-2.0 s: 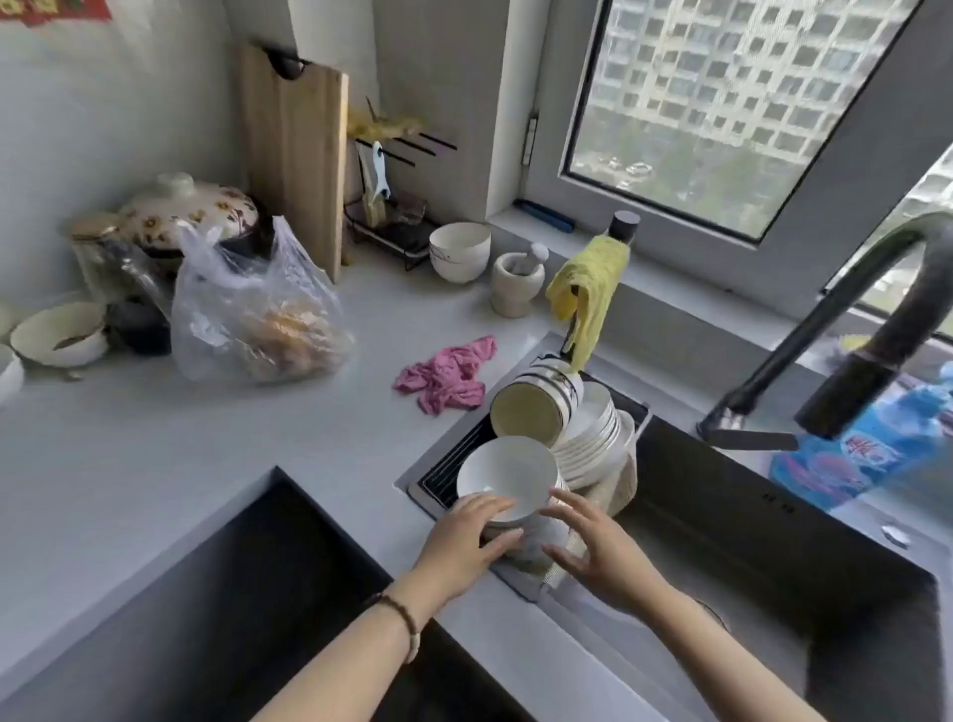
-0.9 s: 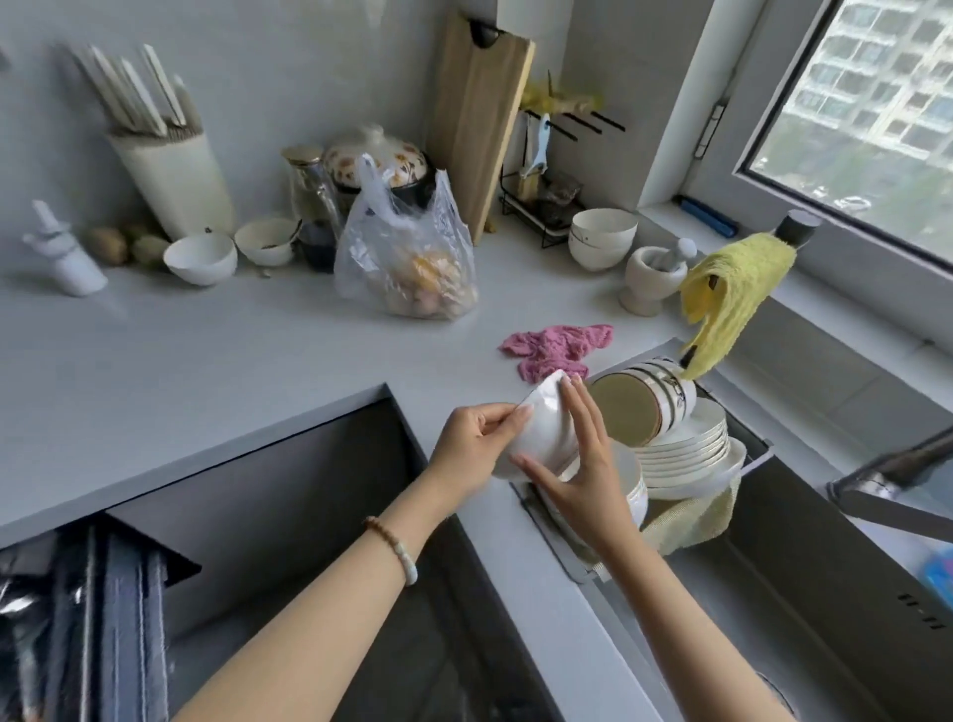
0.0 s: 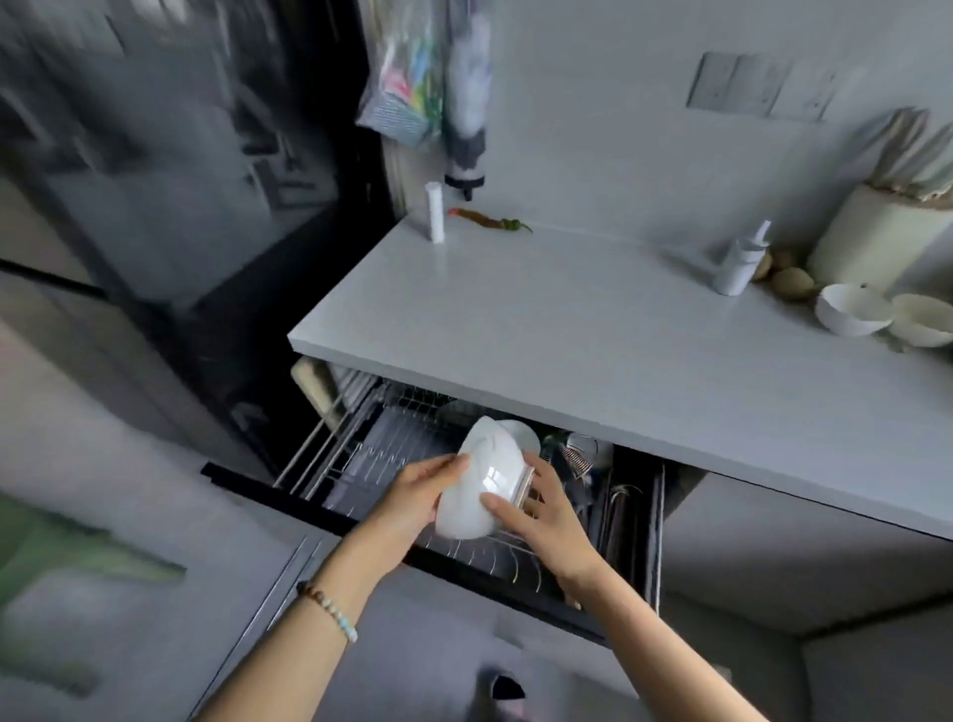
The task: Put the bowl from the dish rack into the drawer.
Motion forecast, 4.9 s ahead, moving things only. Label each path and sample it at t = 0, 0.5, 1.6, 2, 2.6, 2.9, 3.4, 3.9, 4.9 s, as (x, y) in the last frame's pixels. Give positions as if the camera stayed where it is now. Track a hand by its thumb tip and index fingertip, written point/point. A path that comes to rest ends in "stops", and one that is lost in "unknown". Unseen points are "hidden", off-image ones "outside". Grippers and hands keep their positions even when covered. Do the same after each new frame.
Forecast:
white ceramic bowl: (481, 479) (359, 427) (326, 484) stops
left hand: (466, 460)/(477, 461) (349, 411)/(357, 415) (320, 475)/(322, 482) (322, 480)/(325, 480) (342, 449)/(341, 444) (491, 466)/(491, 449) outside outside outside
right hand: (483, 504)/(510, 457) (376, 433)/(386, 422) (335, 492)/(346, 485) (334, 494)/(345, 489) (398, 474)/(412, 474) (555, 524)/(579, 510) outside outside outside

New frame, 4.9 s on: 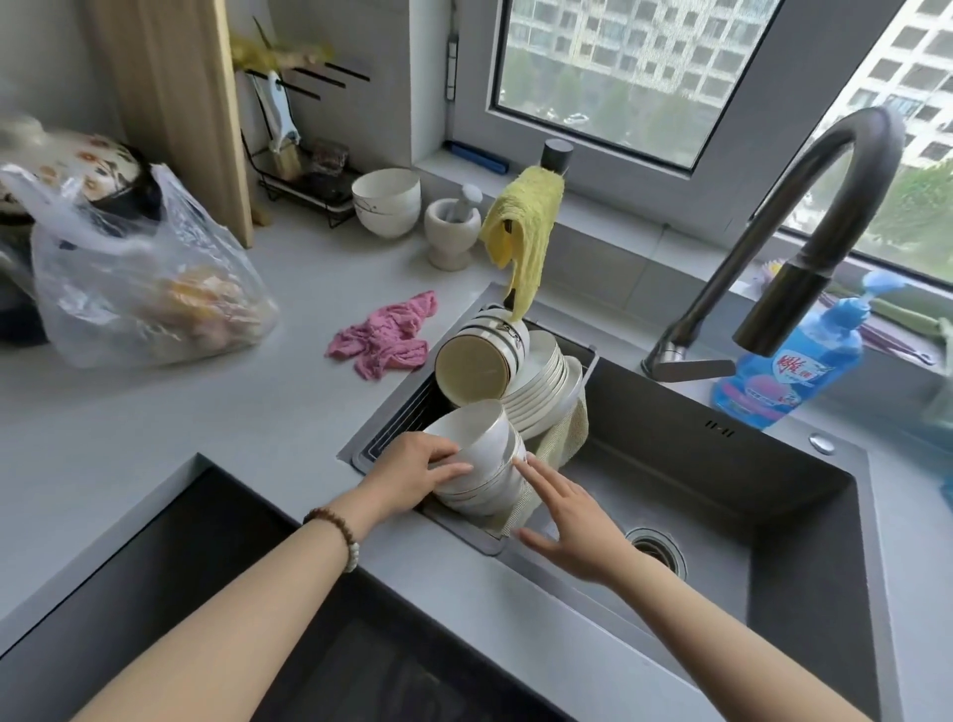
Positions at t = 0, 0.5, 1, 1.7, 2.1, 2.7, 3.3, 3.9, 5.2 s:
white ceramic bowl: (469, 442) (345, 490) outside hidden hidden hidden hidden hidden hidden
left hand: (472, 465)/(439, 479) (317, 508)/(333, 502) unknown
right hand: (509, 526)/(512, 450) (347, 566)/(374, 448) outside unknown

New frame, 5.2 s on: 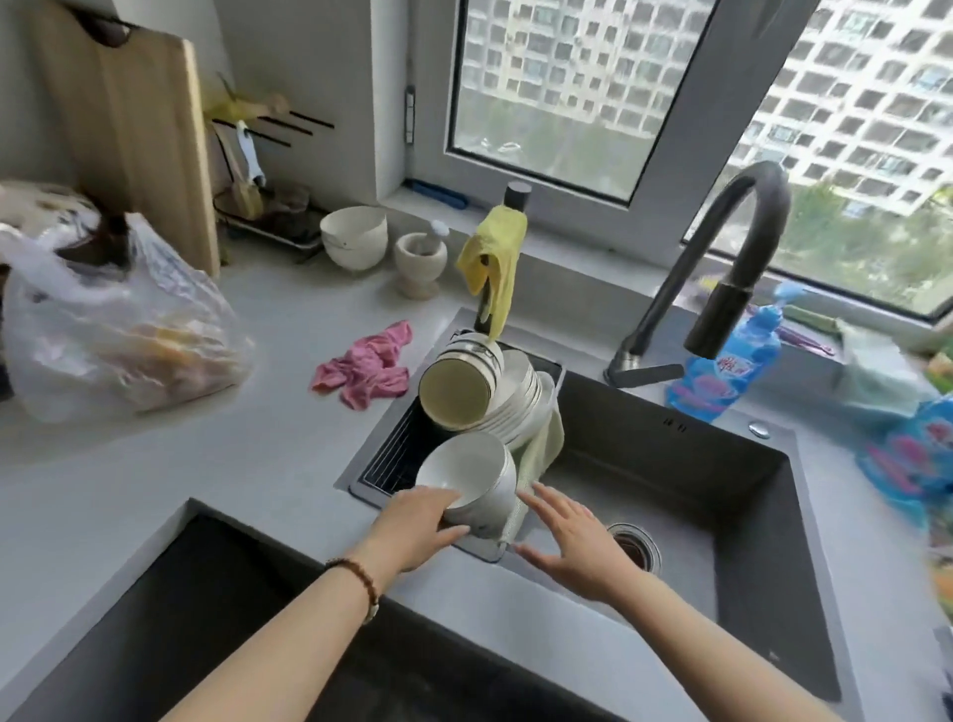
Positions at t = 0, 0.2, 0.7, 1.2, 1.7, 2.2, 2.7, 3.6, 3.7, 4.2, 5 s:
white ceramic bowl: (465, 475) (465, 475) (465, 473) (437, 462) outside hidden hidden hidden hidden hidden hidden
left hand: (468, 524)/(458, 495) (467, 514)/(456, 518) (468, 496)/(438, 503) (441, 485)/(443, 497) outside unknown
right hand: (511, 541)/(516, 483) (503, 532)/(504, 470) (495, 527)/(500, 459) (428, 536)/(458, 424) outside unknown

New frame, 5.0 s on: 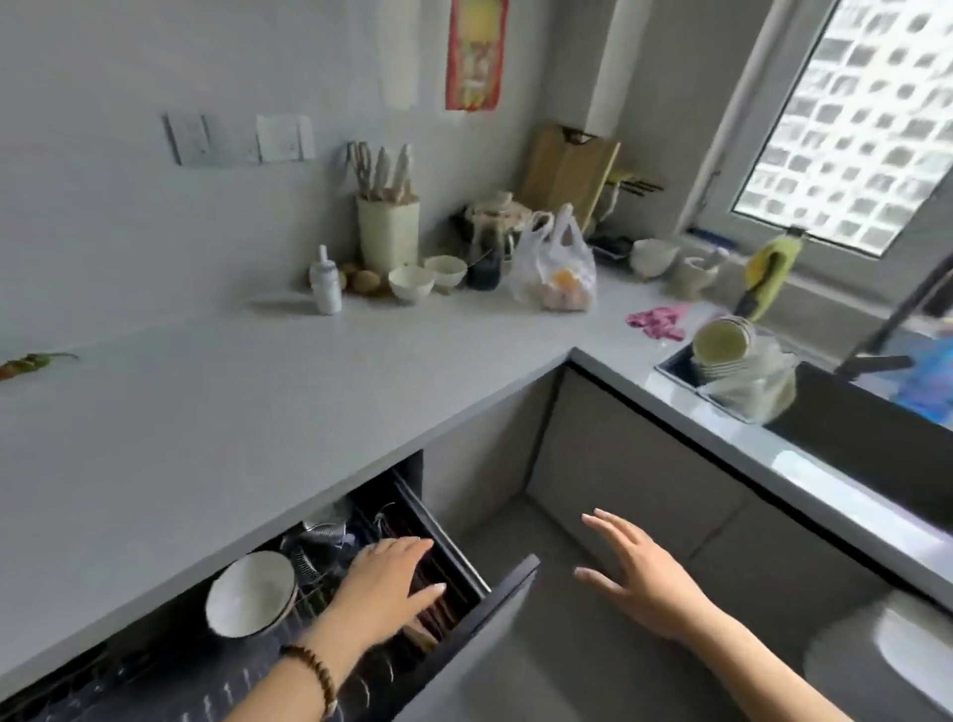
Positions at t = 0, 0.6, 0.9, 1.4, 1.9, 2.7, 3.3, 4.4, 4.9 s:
white ceramic bowl: (730, 395) (730, 395) (730, 395) (732, 388) (743, 354) (616, 461) outside outside outside
left hand: (449, 579)/(437, 530) (719, 433)/(702, 414) (733, 394)/(722, 382) (744, 400)/(735, 402) (754, 363)/(740, 373) (614, 446)/(613, 456) outside outside outside
right hand: (584, 570)/(580, 507) (807, 445)/(798, 424) (775, 412)/(779, 397) (751, 415)/(755, 405) (757, 385)/(759, 368) (630, 470)/(618, 433) outside/(217, 679) outside outside

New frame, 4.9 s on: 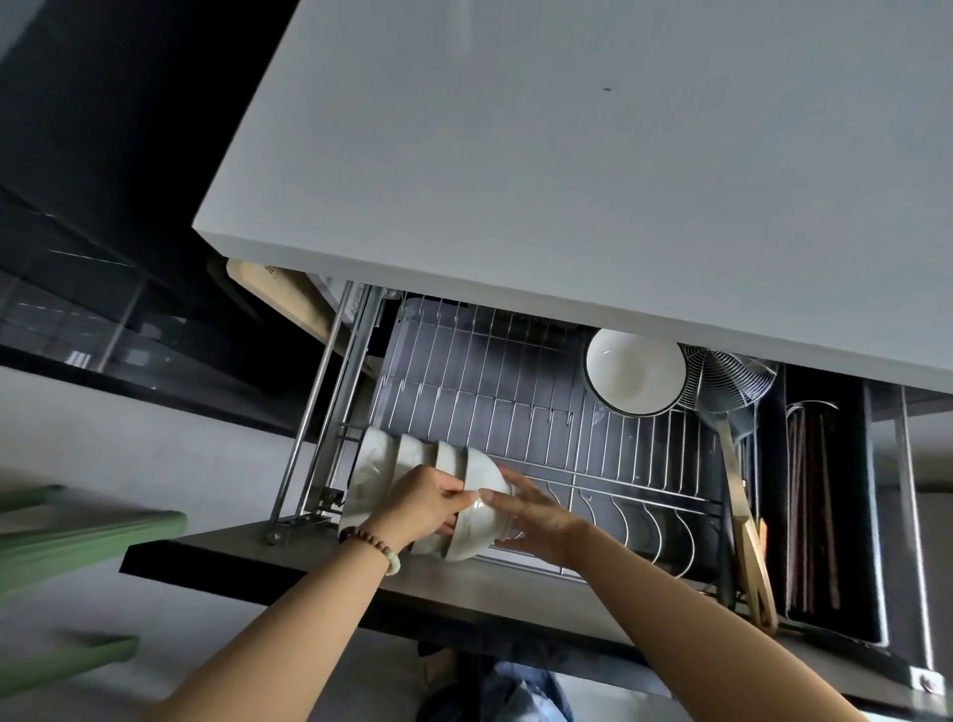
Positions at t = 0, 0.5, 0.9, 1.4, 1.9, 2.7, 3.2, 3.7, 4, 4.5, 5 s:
cream bowl with brown rim and bear picture: outside outside outside outside outside outside outside outside outside outside (847, 594)
left hand: (475, 494)/(456, 511) (473, 470)/(475, 477) outside unknown
right hand: (478, 498)/(483, 470) (565, 519)/(564, 490) outside unknown

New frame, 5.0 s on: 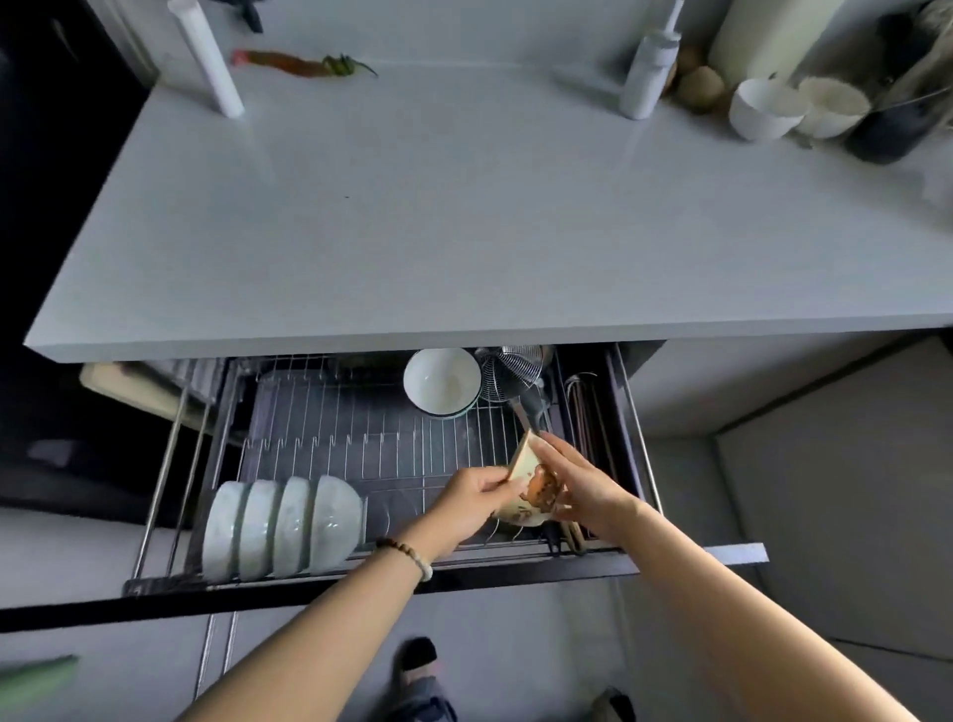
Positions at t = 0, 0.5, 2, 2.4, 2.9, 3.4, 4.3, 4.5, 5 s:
cream bowl with brown rim and bear picture: (530, 479) (515, 489) (571, 518) hidden hidden hidden hidden hidden hidden
small white bowl with panda picture: outside outside outside outside outside outside outside outside (839, 415)
left hand: (521, 488)/(529, 491) (509, 490)/(519, 495) (701, 381)/(681, 364) outside outside outside outside outside (951, 431)/(940, 438)
right hand: (532, 443)/(532, 435) (505, 456)/(511, 472) (848, 416)/(823, 399) outside outside outside outside outside outside/(924, 422)

